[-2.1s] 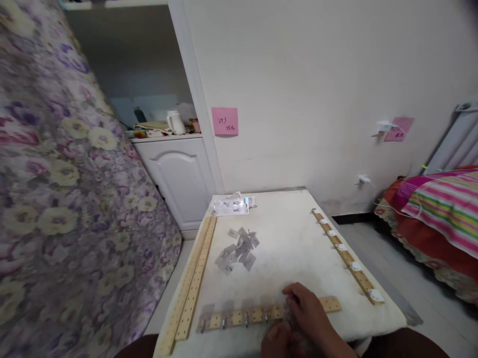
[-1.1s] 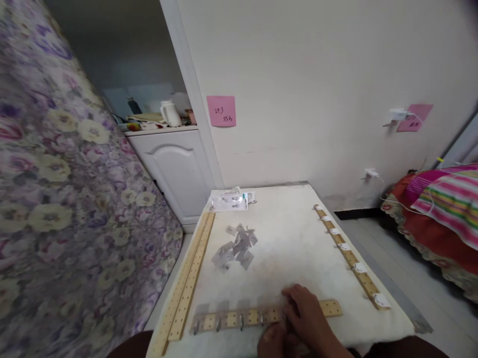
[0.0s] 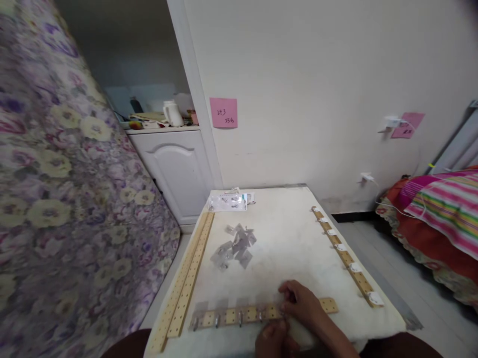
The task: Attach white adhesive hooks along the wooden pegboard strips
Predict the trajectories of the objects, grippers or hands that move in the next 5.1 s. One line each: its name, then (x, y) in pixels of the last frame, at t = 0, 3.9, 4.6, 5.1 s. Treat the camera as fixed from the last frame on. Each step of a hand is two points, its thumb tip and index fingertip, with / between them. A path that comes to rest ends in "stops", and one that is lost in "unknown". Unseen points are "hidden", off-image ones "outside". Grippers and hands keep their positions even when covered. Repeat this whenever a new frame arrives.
clear adhesive hook: hidden (279, 279) (277, 309) (278, 309)
right hand: (288, 307)/(281, 294) (293, 293)/(290, 297) (290, 314)/(287, 323) (288, 303)/(286, 306)

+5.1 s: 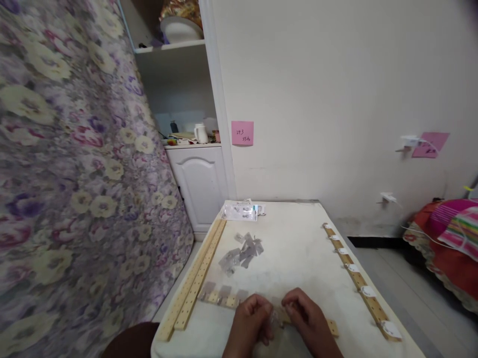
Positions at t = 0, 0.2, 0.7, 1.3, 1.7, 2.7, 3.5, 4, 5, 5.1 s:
clear adhesive hook: (277, 311) (281, 322) (285, 323) (284, 327) (283, 321) (299, 309) stops
left hand: (272, 303)/(270, 313) (280, 307)/(275, 317) (282, 305)/(278, 314) (283, 309)/(279, 314) (279, 305)/(276, 313) (301, 336)/(303, 341) (300, 316)/(303, 331) (298, 320)/(303, 332) stops
right hand: (288, 307)/(286, 311) (280, 311)/(286, 318) (283, 317)/(290, 321) (281, 312)/(286, 317) (283, 310)/(289, 319) (298, 299)/(296, 301) (301, 301)/(296, 299) (301, 306)/(296, 299) (302, 312)/(296, 300) (302, 313)/(296, 301)

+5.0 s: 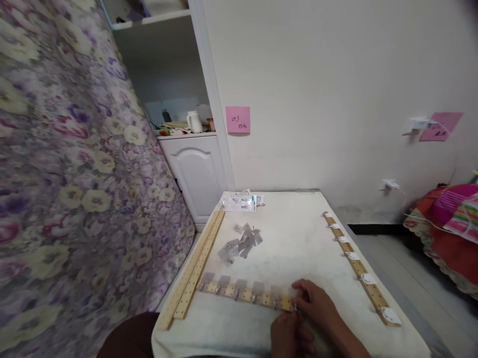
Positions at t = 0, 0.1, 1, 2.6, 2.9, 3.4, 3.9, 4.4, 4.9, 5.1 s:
clear adhesive hook: hidden hidden hidden (231, 251) (235, 249) (288, 276) (295, 285) (295, 290) (298, 293) (305, 293)
left hand: (297, 310)/(301, 318) (298, 311)/(302, 318) (300, 313)/(304, 321) (231, 258)/(230, 263) (236, 255)/(235, 260) (287, 274)/(286, 281) (295, 281)/(296, 292) (289, 277)/(288, 290) (294, 290)/(291, 293) (298, 297)/(291, 297)
right hand: (300, 301)/(294, 289) (300, 301)/(294, 289) (303, 286)/(297, 284) (330, 266)/(326, 263) (326, 268)/(322, 265) (299, 289)/(296, 278) (301, 288)/(297, 281) (301, 293)/(292, 288) (304, 291)/(300, 284) (309, 280)/(305, 280)

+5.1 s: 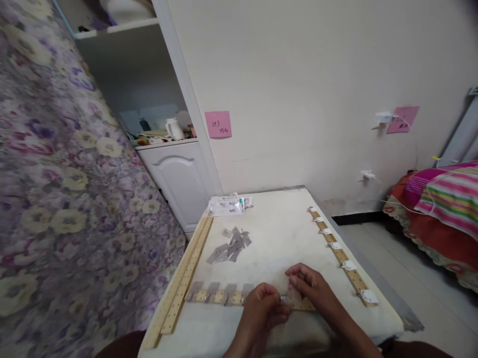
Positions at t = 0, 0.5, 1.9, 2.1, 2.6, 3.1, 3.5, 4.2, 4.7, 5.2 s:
clear adhesive hook: (288, 289) (306, 304) (306, 300) stops
left hand: (282, 295)/(276, 295) (311, 317)/(303, 317) (311, 318)/(304, 316) (311, 317)/(304, 316) (309, 317)/(304, 315) (309, 317)/(304, 316) (309, 317)/(304, 315) (309, 316)/(304, 314) (310, 317)/(303, 314) (313, 321)/(307, 317)
right hand: (291, 277)/(289, 277) (303, 293)/(302, 290) (302, 292)/(296, 289) (301, 291)/(296, 289) (307, 283)/(303, 285) (307, 297)/(300, 287) (308, 298)/(300, 288) (307, 300)/(300, 289) stops

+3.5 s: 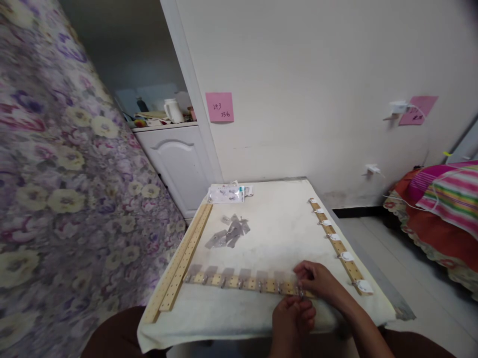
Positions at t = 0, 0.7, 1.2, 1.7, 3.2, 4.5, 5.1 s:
right hand: (302, 285)/(295, 275) (302, 287)/(296, 276) (302, 288)/(295, 276) (302, 289)/(295, 277) (301, 265)/(298, 264) (305, 257)/(295, 267) (305, 258)/(296, 267)

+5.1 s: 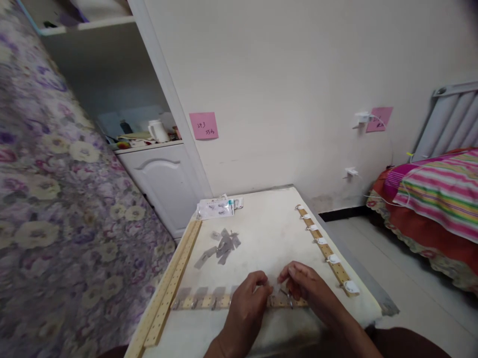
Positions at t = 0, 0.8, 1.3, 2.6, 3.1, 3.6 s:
clear adhesive hook: (280, 288) (307, 282) (308, 299) stops
left hand: (266, 290)/(272, 293) (288, 304)/(292, 303) (311, 320)/(312, 319) stops
right hand: (290, 268)/(283, 278) (305, 275)/(308, 276) (304, 290)/(309, 292) (305, 291)/(307, 288) (305, 296)/(306, 288) (304, 297)/(306, 288)

